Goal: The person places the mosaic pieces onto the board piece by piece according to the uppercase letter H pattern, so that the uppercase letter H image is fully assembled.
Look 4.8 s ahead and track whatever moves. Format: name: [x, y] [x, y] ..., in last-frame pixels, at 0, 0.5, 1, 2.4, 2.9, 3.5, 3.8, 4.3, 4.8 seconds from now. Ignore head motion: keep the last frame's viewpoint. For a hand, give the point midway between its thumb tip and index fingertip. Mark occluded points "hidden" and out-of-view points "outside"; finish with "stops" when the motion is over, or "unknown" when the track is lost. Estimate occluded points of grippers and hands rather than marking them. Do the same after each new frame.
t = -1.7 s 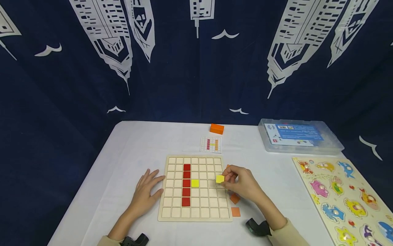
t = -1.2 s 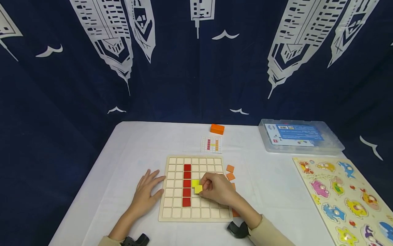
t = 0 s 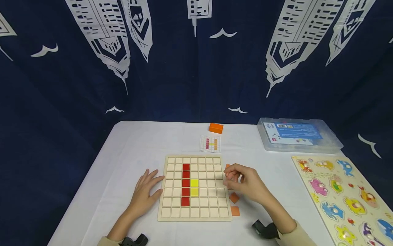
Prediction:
orange square tile: [231, 185] [231, 185] [231, 185] [231, 185] [231, 185] [230, 186] [233, 183] [236, 176] [210, 164]
right hand: [229, 179] [242, 181] [239, 186] [238, 186] unknown

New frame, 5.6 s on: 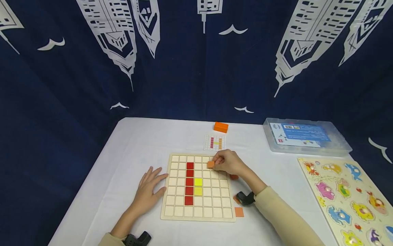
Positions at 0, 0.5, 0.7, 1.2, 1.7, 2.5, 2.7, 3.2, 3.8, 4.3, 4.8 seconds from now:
right hand: [218, 166] [222, 166] [222, 167] [224, 165] [232, 170] [207, 188] [206, 191] stops

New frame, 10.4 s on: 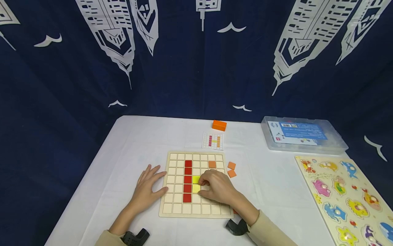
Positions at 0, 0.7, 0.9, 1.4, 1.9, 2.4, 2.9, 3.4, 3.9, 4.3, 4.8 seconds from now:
yellow square tile: [196, 189] [196, 189] [196, 189] [197, 184] [211, 173] [208, 177] [205, 179] stops
right hand: [204, 189] [202, 190] [201, 190] [202, 186] [215, 175] [211, 179] [209, 181] [210, 179] [236, 167] [241, 162] [239, 165]

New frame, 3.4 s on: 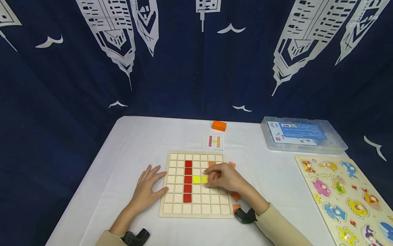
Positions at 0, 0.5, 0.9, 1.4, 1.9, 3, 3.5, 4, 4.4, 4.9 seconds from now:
orange square tile: [233, 165] [233, 165] [233, 165] [233, 165] [231, 165] [237, 162] [234, 162] [222, 165] [216, 169] [214, 171]
right hand: [210, 179] [236, 167] [241, 162] [239, 165] [238, 166] [244, 164] [241, 164] [229, 166] [222, 171] [221, 172]

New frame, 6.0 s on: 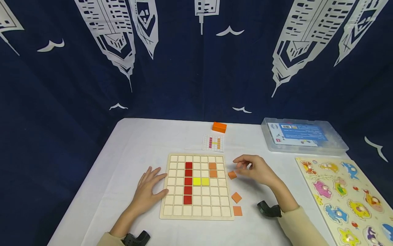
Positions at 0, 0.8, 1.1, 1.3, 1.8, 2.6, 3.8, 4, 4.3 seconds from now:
orange square tile: [232, 175] [232, 175] [232, 175] [232, 175] [233, 175] [218, 178] [214, 182] stops
right hand: [239, 167] [240, 173] [238, 176] [238, 176] [239, 176] [224, 180] [236, 182] [241, 186] [243, 191]

